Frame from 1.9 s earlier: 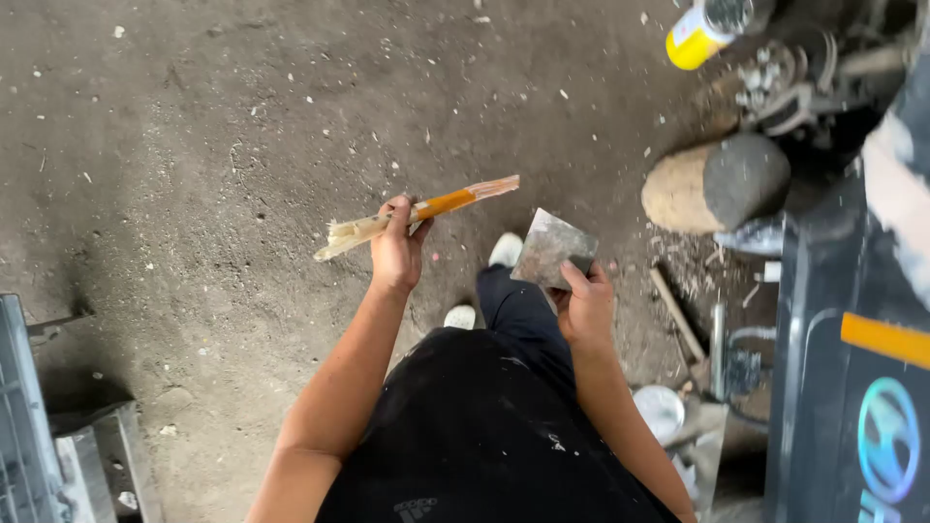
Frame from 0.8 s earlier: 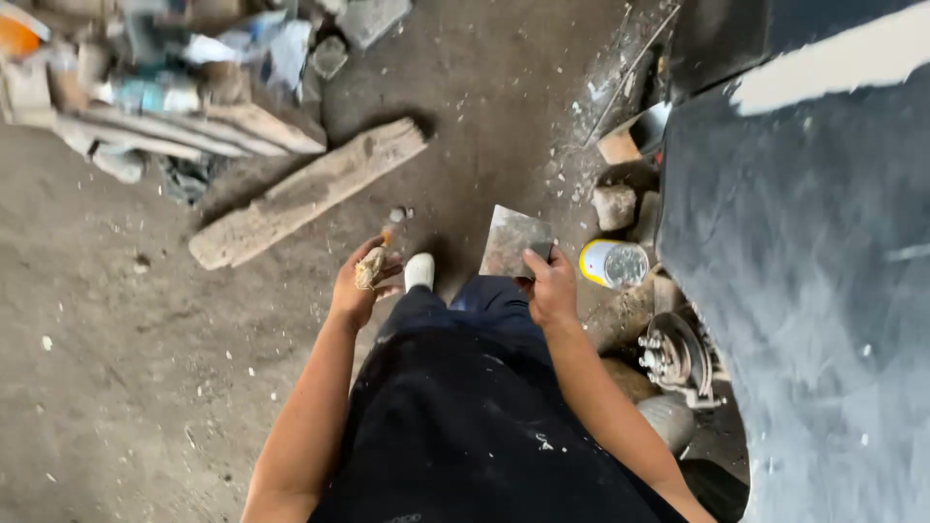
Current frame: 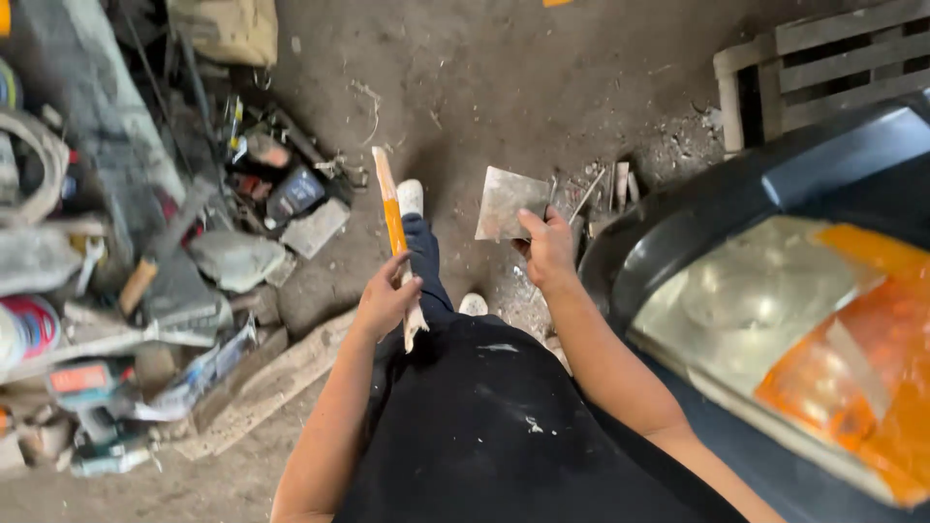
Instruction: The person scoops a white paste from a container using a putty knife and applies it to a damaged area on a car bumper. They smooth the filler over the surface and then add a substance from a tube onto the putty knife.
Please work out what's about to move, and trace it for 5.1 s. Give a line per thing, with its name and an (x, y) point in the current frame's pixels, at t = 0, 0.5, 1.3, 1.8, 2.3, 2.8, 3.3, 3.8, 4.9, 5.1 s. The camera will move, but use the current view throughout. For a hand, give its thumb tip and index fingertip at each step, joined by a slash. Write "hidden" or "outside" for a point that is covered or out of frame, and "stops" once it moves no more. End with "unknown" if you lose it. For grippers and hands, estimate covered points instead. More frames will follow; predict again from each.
wooden stick with orange tape: (398, 244) outside outside hidden hidden hidden outside hidden hidden hidden
small metal putty scraper: (511, 205) (589, 43) outside outside outside outside outside (656, 10) (181, 128) (117, 158)
left hand: (418, 280)/(414, 260) (504, 10)/outside outside outside outside outside outside outside (271, 223)/(290, 220) (213, 237)/(202, 248)
right hand: (524, 212)/(528, 204) (599, 51)/(601, 50) outside outside outside outside outside (643, 17)/(644, 32) (174, 99)/(164, 106) (114, 134)/(103, 140)

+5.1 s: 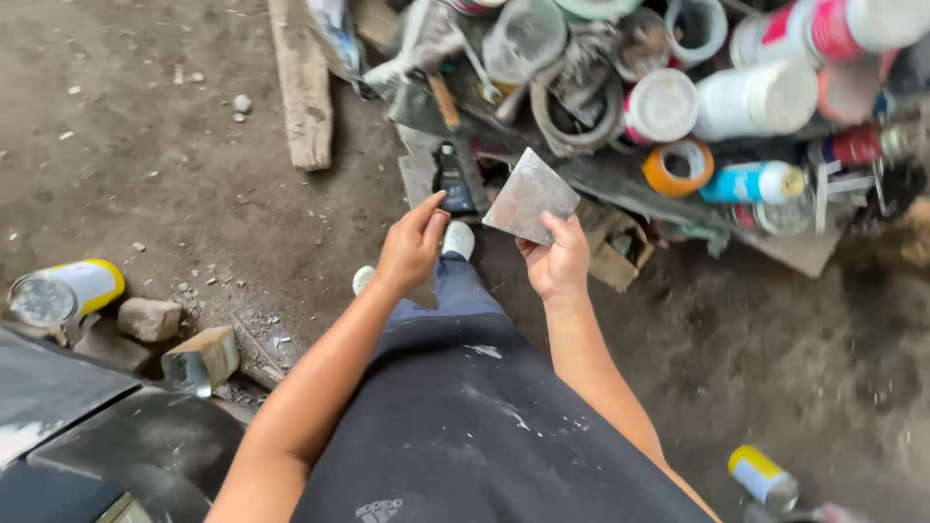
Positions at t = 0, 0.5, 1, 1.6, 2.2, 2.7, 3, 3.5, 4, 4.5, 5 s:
small metal putty scraper: (530, 198) (276, 102) outside outside outside outside outside outside outside outside outside
left hand: (437, 217)/(437, 196) (77, 165)/(73, 162) outside outside outside outside outside outside outside outside outside
right hand: (542, 214)/(546, 199) (283, 91)/(276, 77) outside outside outside outside outside outside unknown

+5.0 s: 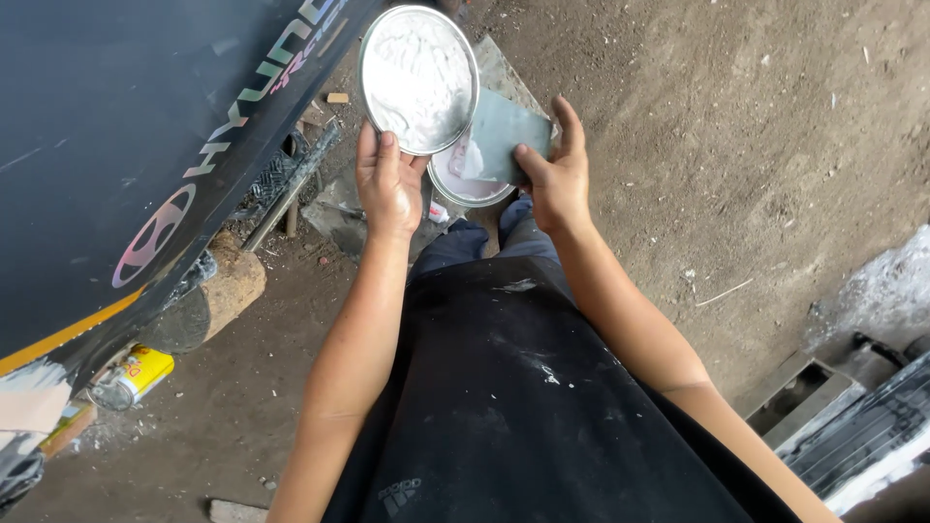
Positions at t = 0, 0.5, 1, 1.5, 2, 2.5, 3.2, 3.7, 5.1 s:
small metal putty scraper: (506, 139) (503, 155) (508, 148) (494, 144) (469, 144) (462, 153) (453, 166) (486, 164) (479, 180)
round metal can lid: (418, 80) (442, 112) (467, 154) (467, 166) (465, 168) (453, 161) (453, 142) (422, 118) (418, 118)
left hand: (388, 134)/(385, 101) (416, 165)/(415, 134) (441, 181)/(442, 154) (434, 167)/(445, 144) (429, 156)/(443, 138) (417, 150)/(435, 133) (422, 139)/(438, 121) (399, 126)/(406, 106) (405, 178)/(395, 144)
right hand: (519, 149)/(540, 111) (513, 158)/(525, 141) (520, 150)/(529, 127) (511, 144)/(512, 114) (491, 137)/(477, 117) (474, 154)/(443, 149) (470, 176)/(444, 175) (492, 184)/(476, 179) (496, 185)/(500, 173)

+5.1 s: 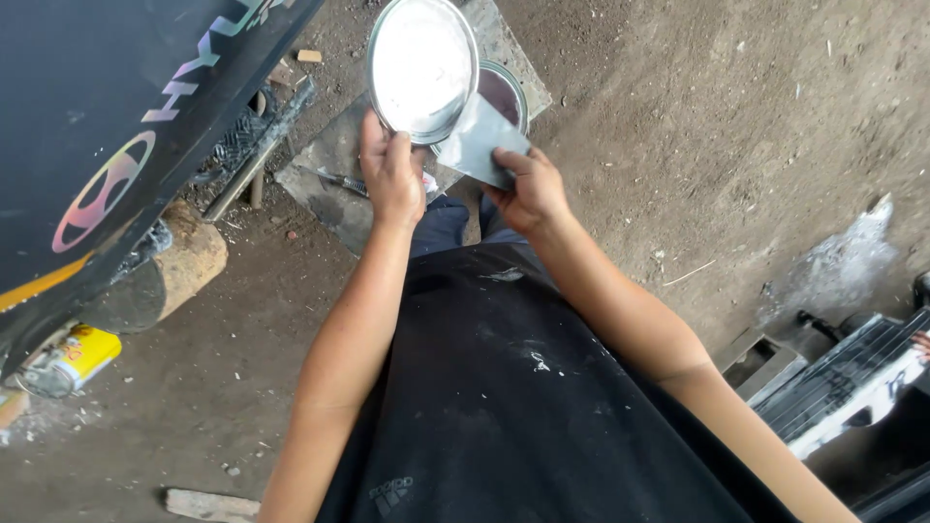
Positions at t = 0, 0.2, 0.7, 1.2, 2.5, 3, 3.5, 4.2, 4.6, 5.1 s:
small metal putty scraper: (482, 142) (474, 142) (501, 121) (499, 118) (499, 123) (503, 142) (521, 145) (543, 137) (514, 112) (498, 110)
round metal can lid: (421, 68) (440, 64) (462, 111) (470, 130) (480, 143) (460, 115) (467, 97) (455, 97) (472, 91) (462, 105)
left hand: (407, 133)/(397, 95) (421, 137)/(416, 99) (429, 157)/(436, 126) (434, 160)/(443, 119) (442, 156)/(458, 121) (419, 153)/(426, 107) (405, 128)/(424, 88) (380, 99)/(423, 79) (408, 105)/(441, 87) (415, 115)/(447, 105)
right hand: (501, 149)/(504, 136) (490, 151)/(495, 143) (515, 129)/(518, 114) (511, 121)/(518, 99) (523, 120)/(524, 94) (521, 148)/(514, 122) (540, 144)/(536, 104) (553, 142)/(550, 108) (526, 119)/(537, 92) (510, 114)/(519, 85)

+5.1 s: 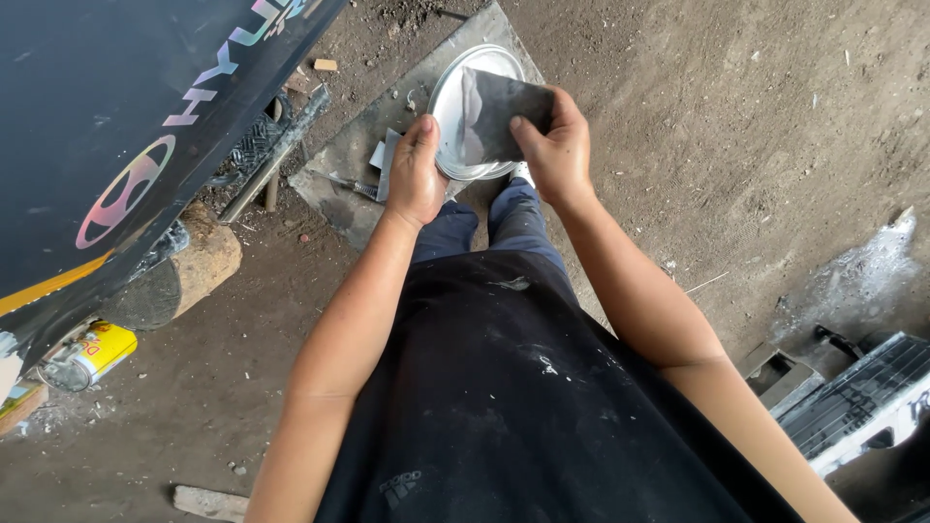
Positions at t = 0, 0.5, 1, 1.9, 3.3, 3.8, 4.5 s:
small metal putty scraper: (503, 118) (519, 111) (482, 122) (494, 127) (508, 118) (549, 68) (510, 110)
round metal can lid: (468, 112) (473, 109) (476, 115) (445, 60) (483, 128) (469, 94) (469, 90)
left hand: (422, 122)/(453, 112) (418, 110)/(448, 102) (421, 107)/(448, 104) (374, 103)/(405, 68) (430, 115)/(453, 114) (396, 91)/(433, 76) (411, 86)/(442, 77)
right hand: (514, 121)/(523, 93) (530, 115)/(534, 90) (507, 118)/(505, 95) (509, 137)/(513, 122) (525, 115)/(527, 90) (561, 78)/(571, 51) (522, 118)/(534, 93)

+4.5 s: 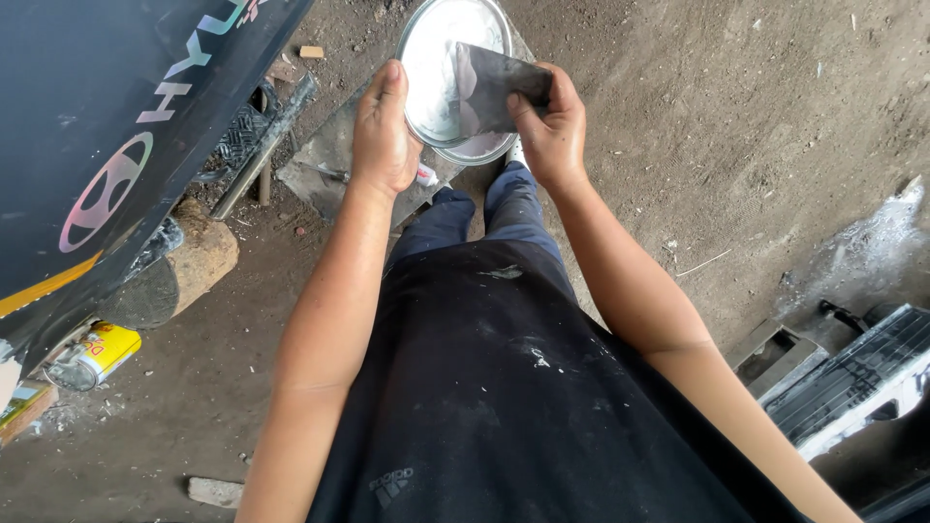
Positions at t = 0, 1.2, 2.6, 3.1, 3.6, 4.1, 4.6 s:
small metal putty scraper: (497, 90) (493, 101) (542, 95) (486, 211) (441, 371) (405, 395) (468, 304)
round metal can lid: (450, 70) (367, 220) (354, 230) stops
wide metal putty scraper: hidden (356, 165) (369, 187) (389, 270) (374, 363) (391, 377) (358, 412)
left hand: (390, 68)/(423, 58) (369, 253)/(373, 256) (377, 209)/(372, 208) (363, 278)/(363, 245) (351, 366)/(341, 333) (356, 377)/(350, 343) (317, 420)/(321, 384)
right hand: (509, 98)/(521, 71) (504, 102)/(509, 79) (560, 100)/(562, 75) (511, 217)/(518, 206) (469, 357)/(438, 398) (441, 379)/(401, 419) (478, 304)/(445, 312)

